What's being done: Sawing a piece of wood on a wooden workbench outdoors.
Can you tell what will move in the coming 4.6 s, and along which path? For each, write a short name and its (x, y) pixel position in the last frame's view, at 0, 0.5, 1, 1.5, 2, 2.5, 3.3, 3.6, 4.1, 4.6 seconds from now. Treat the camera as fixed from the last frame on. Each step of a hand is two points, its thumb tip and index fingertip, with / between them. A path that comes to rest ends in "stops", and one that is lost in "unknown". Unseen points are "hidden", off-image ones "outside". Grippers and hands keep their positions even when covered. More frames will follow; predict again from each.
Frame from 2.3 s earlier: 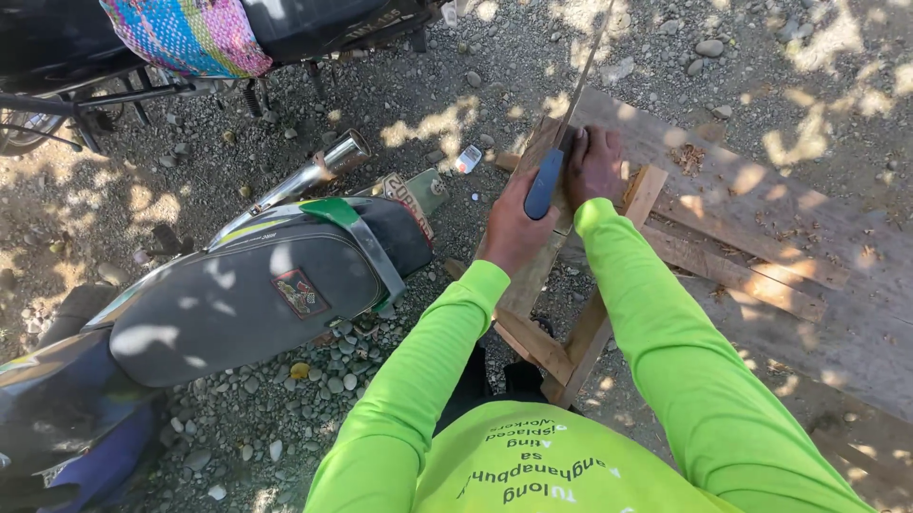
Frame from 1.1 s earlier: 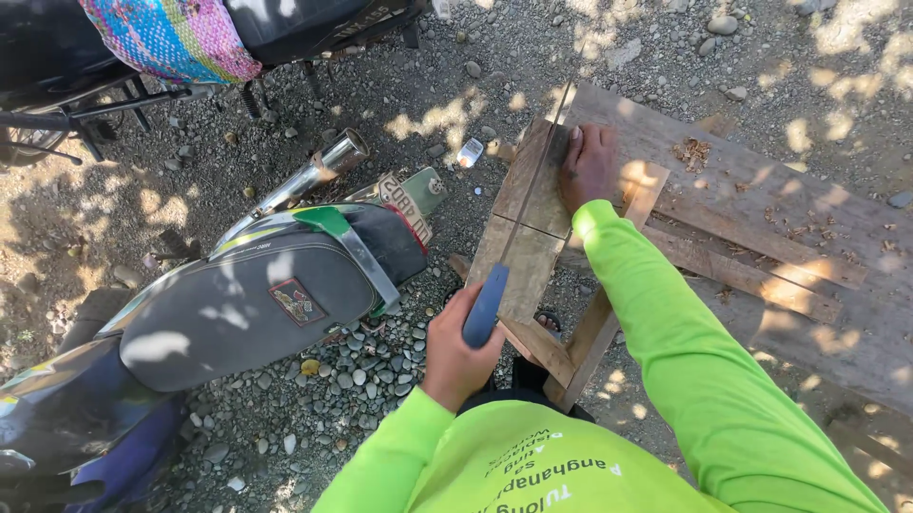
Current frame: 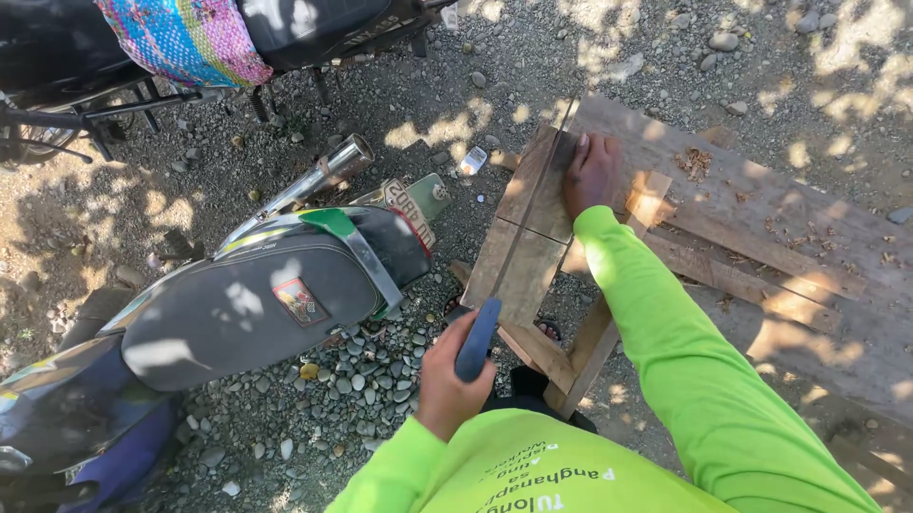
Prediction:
hand saw with blue handle: (486, 312) (552, 143) (473, 337) (563, 135) (470, 352) (569, 125) (545, 164) (568, 126) (472, 350) (578, 112)
left hand: (486, 359)/(479, 311) (553, 185)/(538, 154) (471, 386)/(465, 337) (569, 174)/(553, 143) (465, 399)/(460, 349) (572, 165)/(559, 136) (545, 208)/(533, 177) (572, 165)/(559, 130) (470, 392)/(461, 347) (581, 148)/(570, 119)

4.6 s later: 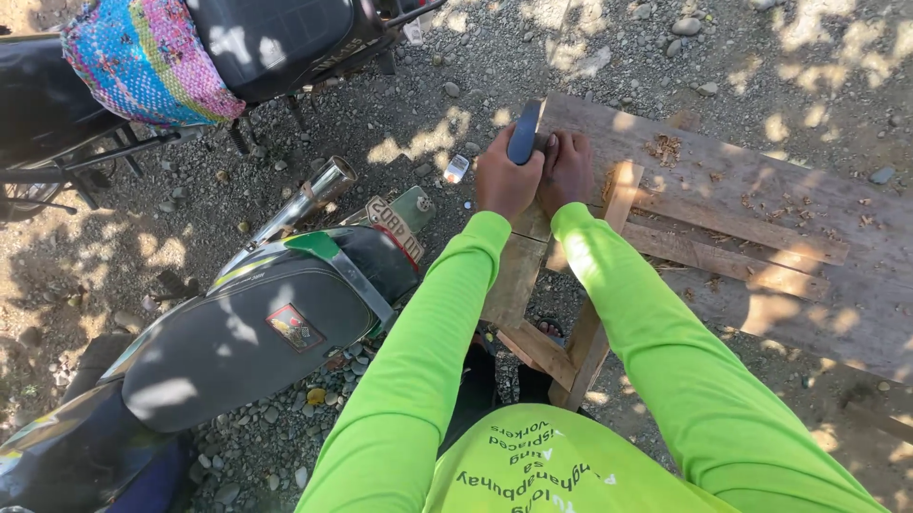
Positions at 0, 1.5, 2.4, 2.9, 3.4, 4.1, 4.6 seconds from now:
hand saw with blue handle: (529, 115) (498, 219) (504, 184) (505, 187) (494, 198) (497, 189) (501, 194)
left hand: (537, 150)/(524, 124) (504, 261)/(487, 226) (506, 234)/(495, 198) (510, 236)/(492, 195) (501, 233)/(480, 196) (504, 235)/(482, 197) (512, 233)/(489, 194)
right hand: (554, 138)/(552, 138) (551, 134)/(549, 136) (553, 129)/(551, 133) (546, 132)/(544, 133) (546, 141)/(545, 138) (544, 141)/(542, 142) (528, 154)/(528, 142)

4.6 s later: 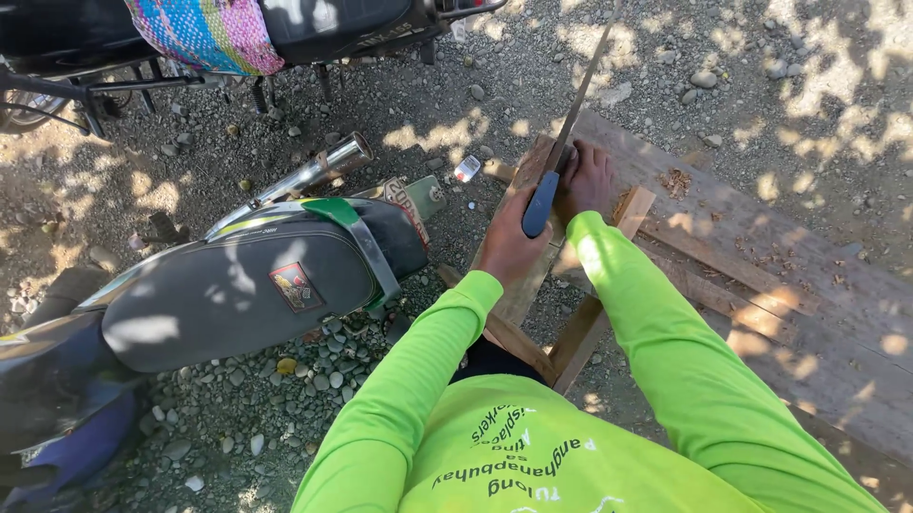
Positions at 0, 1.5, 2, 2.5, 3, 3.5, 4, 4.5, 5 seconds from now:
hand saw with blue handle: (548, 184) (556, 166) (519, 227) (531, 206) (548, 174) (507, 260) (551, 181) (499, 282) (561, 160)
left hand: (550, 223)/(536, 182) (556, 202)/(546, 172) (522, 264)/(510, 230) (532, 240)/(520, 205) (547, 213)/(537, 181) (509, 300)/(496, 263) (550, 219)/(539, 187) (496, 324)/(486, 284) (560, 197)/(548, 164)

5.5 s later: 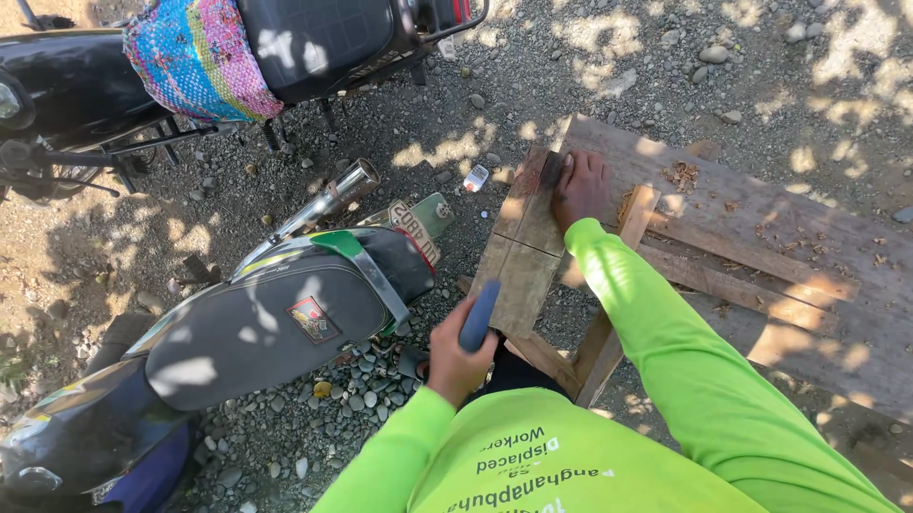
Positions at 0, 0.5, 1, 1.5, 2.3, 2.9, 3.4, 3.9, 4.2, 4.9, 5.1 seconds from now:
hand saw with blue handle: (488, 294) (542, 187) (489, 307) (542, 201) (484, 339) (546, 180) (489, 323) (546, 180) (486, 332) (543, 187) (498, 289)
left hand: (489, 331)/(477, 296) (545, 224)/(532, 192) (490, 344)/(479, 308) (539, 245)/(517, 213) (494, 376)/(481, 373) (552, 218)/(538, 215) (497, 361)/(484, 361) (552, 217)/(539, 218) (494, 370)/(481, 369) (547, 225)/(535, 226) (505, 325)/(491, 327)

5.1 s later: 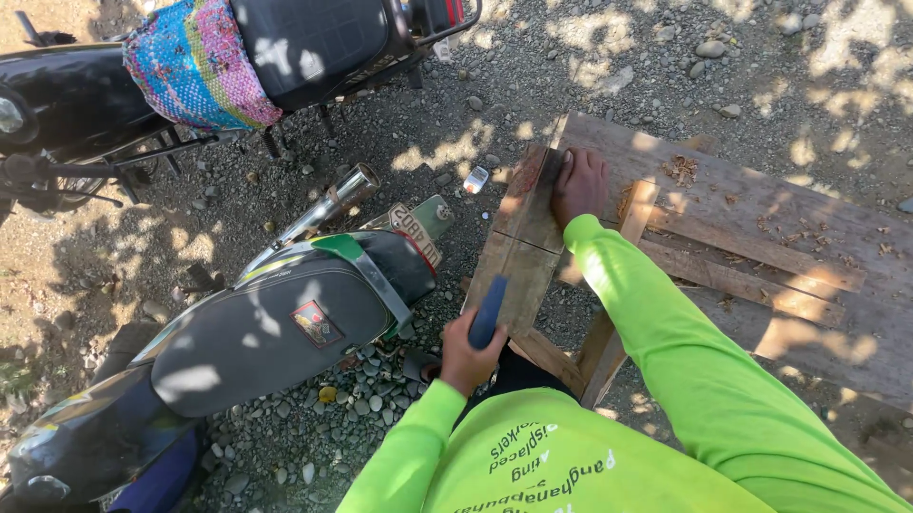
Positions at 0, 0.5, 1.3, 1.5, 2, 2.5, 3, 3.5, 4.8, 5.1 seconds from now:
hand saw with blue handle: (495, 289) (532, 187) (479, 336) (532, 190) (492, 293) (536, 180) (506, 274) (528, 188) (489, 316) (540, 186)
left hand: (503, 325)/(489, 328) (539, 224)/(527, 222) (489, 368)/(475, 367) (540, 226)/(527, 228) (500, 329)/(489, 328) (544, 217)/(533, 218) (515, 310)/(499, 317) (535, 226)/(525, 230) (495, 356)/(483, 358) (542, 226)/(530, 229)

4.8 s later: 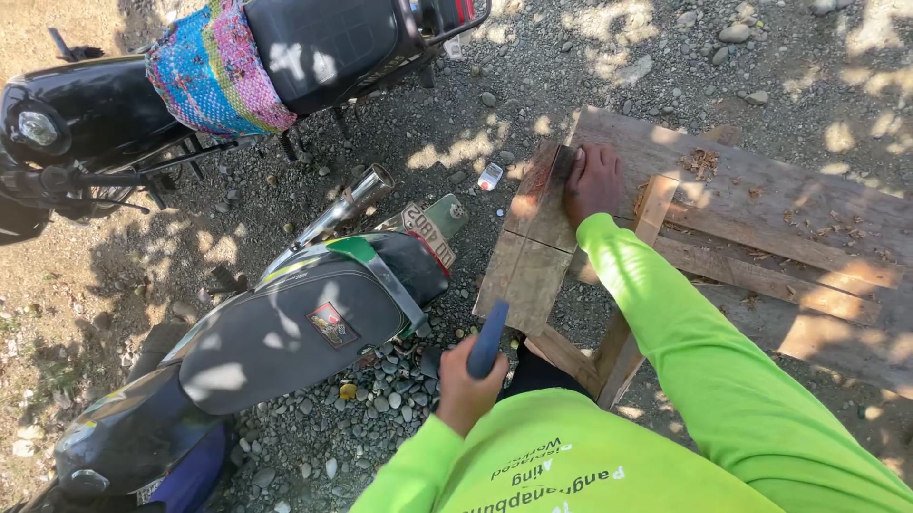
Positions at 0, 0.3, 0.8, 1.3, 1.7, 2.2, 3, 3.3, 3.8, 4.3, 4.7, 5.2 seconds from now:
hand saw with blue handle: (496, 315) (546, 183) (488, 343) (542, 189) (505, 290) (545, 220) (496, 324) (517, 263) (537, 218) (516, 262) (548, 182) (488, 336)
left hand: (502, 355)/(491, 356) (549, 223)/(537, 226) (492, 383)/(479, 384) (546, 229)/(534, 236) (511, 326)/(502, 323) (548, 258)/(536, 257) (504, 361)/(494, 363) (527, 299)/(519, 305) (542, 256)/(533, 260) (523, 298)/(516, 301) (553, 228)/(541, 224) (495, 377)/(484, 377)

